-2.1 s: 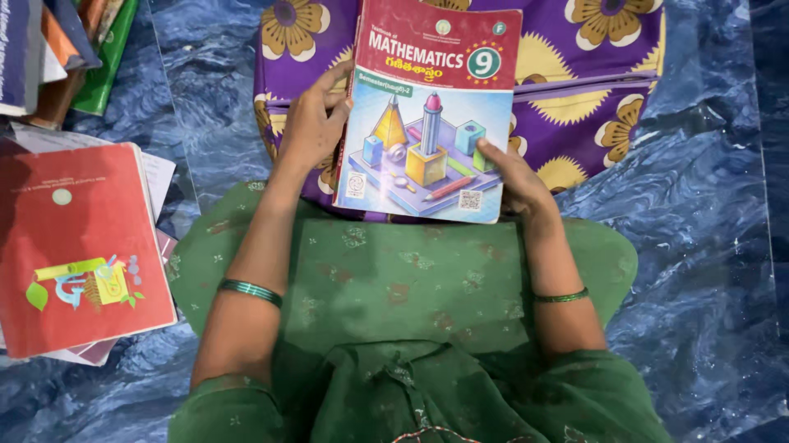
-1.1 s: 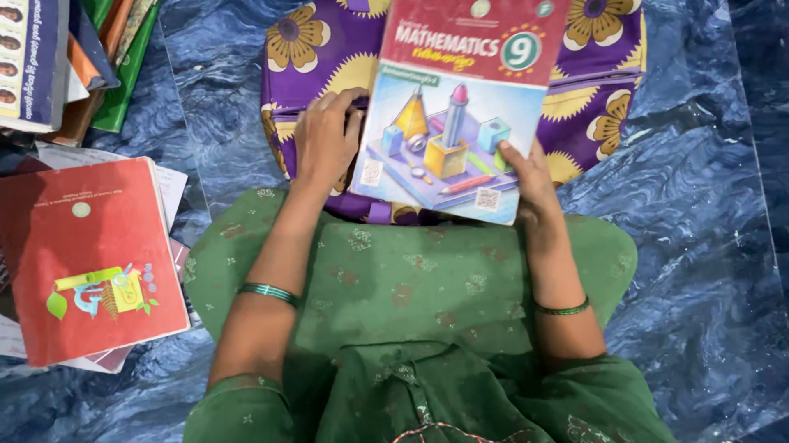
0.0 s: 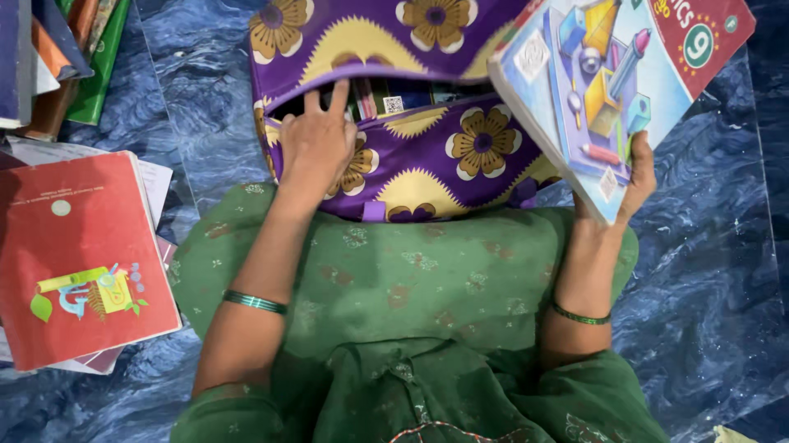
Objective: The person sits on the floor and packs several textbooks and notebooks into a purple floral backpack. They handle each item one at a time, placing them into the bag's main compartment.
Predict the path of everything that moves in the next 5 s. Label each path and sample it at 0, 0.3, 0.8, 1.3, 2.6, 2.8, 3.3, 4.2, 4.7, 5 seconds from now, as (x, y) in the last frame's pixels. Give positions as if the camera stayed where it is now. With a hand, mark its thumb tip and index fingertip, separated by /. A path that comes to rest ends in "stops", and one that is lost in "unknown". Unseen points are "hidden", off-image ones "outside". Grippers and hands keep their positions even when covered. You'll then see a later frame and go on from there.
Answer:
red and blue Mathematics 9 textbook: (616, 86) (537, 153) (512, 199) (559, 96) (445, 95) (445, 95) hidden hidden hidden hidden
red Biology 8 textbook: (80, 258) (80, 258) (80, 258) (80, 258) (80, 258) (80, 258) (80, 258) (88, 286) (80, 219) (216, 70)
purple floral zippered bag: (438, 98) (429, 93) (441, 82) (448, 97) (448, 94) (447, 91) (464, 72) stops
left hand: (347, 121)/(339, 75) (353, 104)/(346, 28) (345, 100)/(341, 23) (349, 106)/(332, 21) (350, 105)/(321, 29) (350, 104)/(332, 31) (258, 91)/(235, 36) (88, 258)/outside (44, 198)/(22, 191) (126, 108)/(91, 88)
right hand: (646, 136)/(624, 105) (623, 213)/(597, 177) (616, 196)/(581, 170) (608, 135)/(623, 97) (498, 165)/(509, 144) (478, 151)/(487, 110) (256, 96)/(242, 78) (143, 216)/(89, 164) (176, 140)/(168, 116) (364, 36)/outside

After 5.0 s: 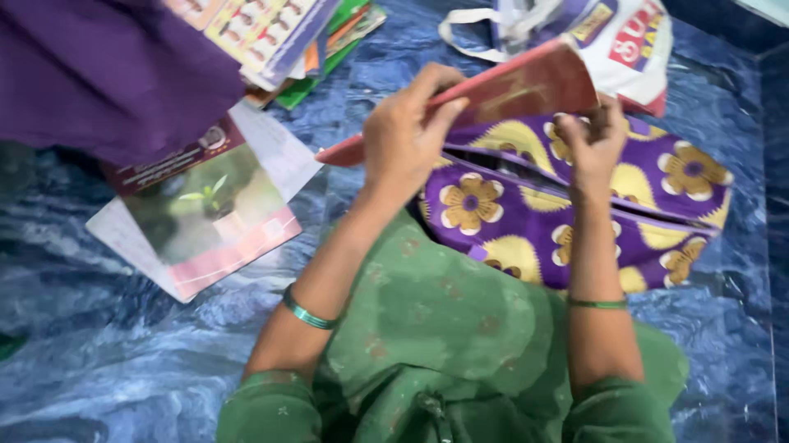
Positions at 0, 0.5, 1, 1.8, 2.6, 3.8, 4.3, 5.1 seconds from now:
red Biology 8 textbook: (487, 98) (560, 150) (532, 154) (526, 162) (549, 145) (519, 185) (531, 186) (511, 203)
left hand: (464, 95)/(458, 77) (513, 108)/(509, 93) (497, 140)/(475, 86) (468, 192)/(471, 153) (517, 136)/(523, 85) (457, 179)/(477, 145) (476, 191)/(475, 149) (485, 174)/(473, 153)
right hand: (555, 119)/(574, 96) (594, 215)/(637, 181) (570, 202)/(586, 179) (580, 235)/(591, 215) (602, 199)/(608, 180) (610, 208)/(620, 194) (579, 249)/(596, 238) (564, 249)/(565, 236)

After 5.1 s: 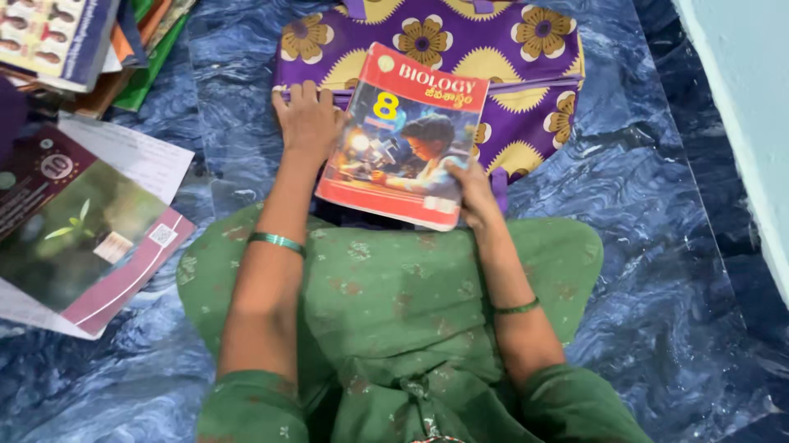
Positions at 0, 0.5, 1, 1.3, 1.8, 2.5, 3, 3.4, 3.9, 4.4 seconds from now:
red Biology 8 textbook: (404, 135) (471, 162) (447, 206) (481, 153) (456, 84) (426, 96) (435, 98) stops
maroon Economics 10 textbook: (69, 229) (69, 229) (69, 229) (69, 229) (69, 229) (69, 229) (69, 229) (69, 229) (69, 229) (44, 257)
purple floral zippered bag: (429, 92) (425, 86) (425, 82) (423, 92) (429, 100) (428, 111) (428, 112) (450, 92) (443, 107) (443, 107)
left hand: (345, 115)/(324, 97) (334, 92)/(319, 106) (340, 82)/(323, 28) (344, 87)/(321, 30) (355, 109)/(328, 30) (361, 115)/(342, 60) (362, 111)/(347, 68) (354, 92)/(357, 91) (175, 150)/(151, 131) (95, 269)/outside
right hand: (450, 162)/(451, 148) (525, 166)/(515, 155) (516, 178)/(498, 164) (529, 160)/(522, 146) (461, 88)/(475, 78) (447, 117)/(456, 116) (446, 114)/(453, 113) (391, 112)/(391, 94) (230, 189)/(210, 168) (176, 261)/(148, 235)

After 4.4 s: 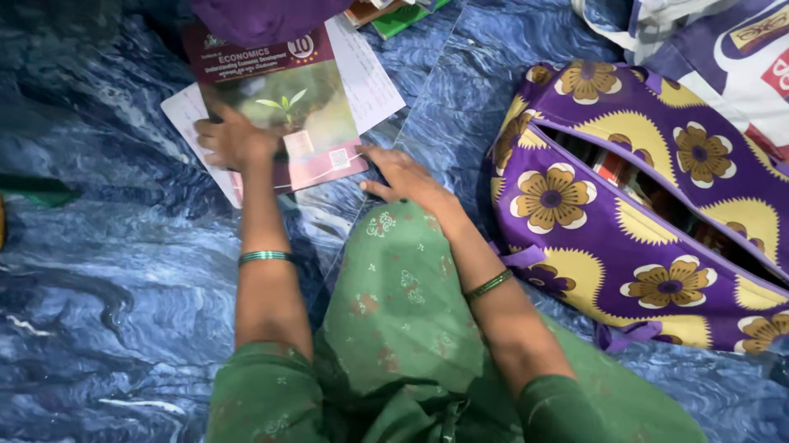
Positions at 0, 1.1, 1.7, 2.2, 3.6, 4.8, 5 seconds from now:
maroon Economics 10 textbook: (274, 101) (639, 124) (627, 201) (657, 208) (598, 200) (605, 207) (623, 219)
left hand: (288, 130)/(205, 102) (621, 159)/(650, 109) (590, 191)/(587, 145) (628, 233)/(616, 177) (572, 122)/(583, 99) (619, 145)/(626, 132) (633, 166)/(636, 156)
right hand: (363, 186)/(359, 147) (558, 181)/(544, 168) (671, 270)/(673, 255) (676, 278)/(710, 264) (625, 289)/(665, 261) (640, 289)/(670, 271) (650, 286)/(673, 271)

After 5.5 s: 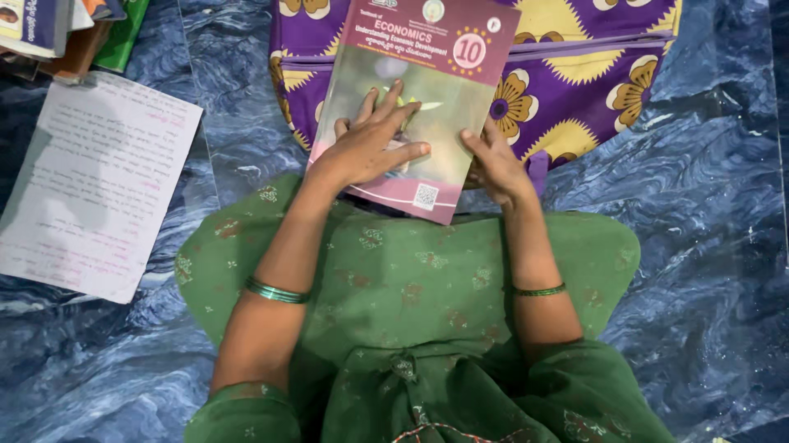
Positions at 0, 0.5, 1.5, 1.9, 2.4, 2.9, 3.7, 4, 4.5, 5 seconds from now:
maroon Economics 10 textbook: (413, 101) (421, 102) (410, 104) (424, 112) (420, 107) (423, 113) (447, 99) (445, 103) (465, 104) (474, 79)
left hand: (427, 155)/(416, 107) (387, 117)/(360, 74) (344, 101)/(367, 98) (349, 102)/(339, 80) (357, 124)/(353, 100) (359, 122)/(355, 94) (374, 125)/(365, 88) (377, 132)/(366, 93) (378, 113)/(372, 87) (376, 95)/(377, 64)
right hand: (469, 128)/(463, 113) (503, 107)/(508, 84) (376, 227)/(359, 174) (493, 160)/(497, 110) (492, 139)/(501, 107) (493, 129)/(492, 117) (520, 109)/(513, 94) (513, 110)/(508, 96) (528, 109)/(534, 74) (532, 102)/(532, 97)

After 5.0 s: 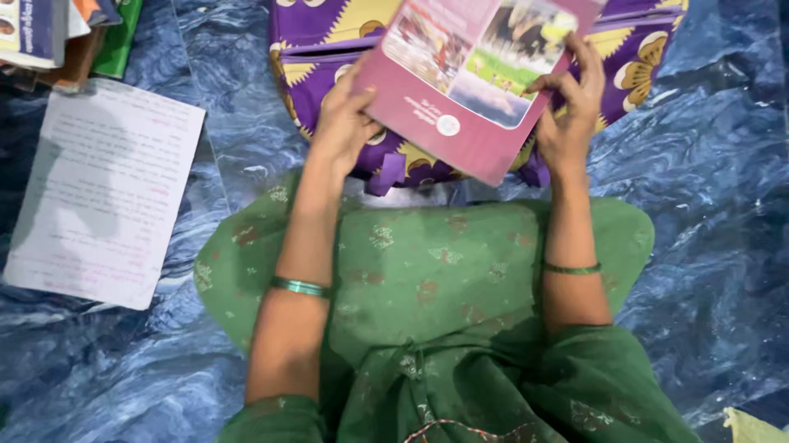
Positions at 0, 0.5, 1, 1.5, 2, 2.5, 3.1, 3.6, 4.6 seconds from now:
maroon Economics 10 textbook: (475, 64) (467, 76) (505, 62) (473, 84) (473, 99) (430, 107) (402, 103) (403, 102) (405, 97)
left hand: (374, 85)/(374, 51) (379, 99)/(376, 60) (382, 76)/(391, 52) (405, 122)/(395, 92) (413, 132)/(390, 89) (339, 86)/(341, 79) (284, 86)/(265, 70) (288, 89)/(268, 68) (298, 90)/(286, 54)
right hand: (535, 85)/(535, 81) (502, 101)/(513, 76) (635, 14)/outside (533, 97)/(552, 56) (501, 137)/(543, 83) (409, 214)/(419, 141) (506, 148)/(541, 107) (511, 140)/(529, 105) (529, 124)/(530, 103)

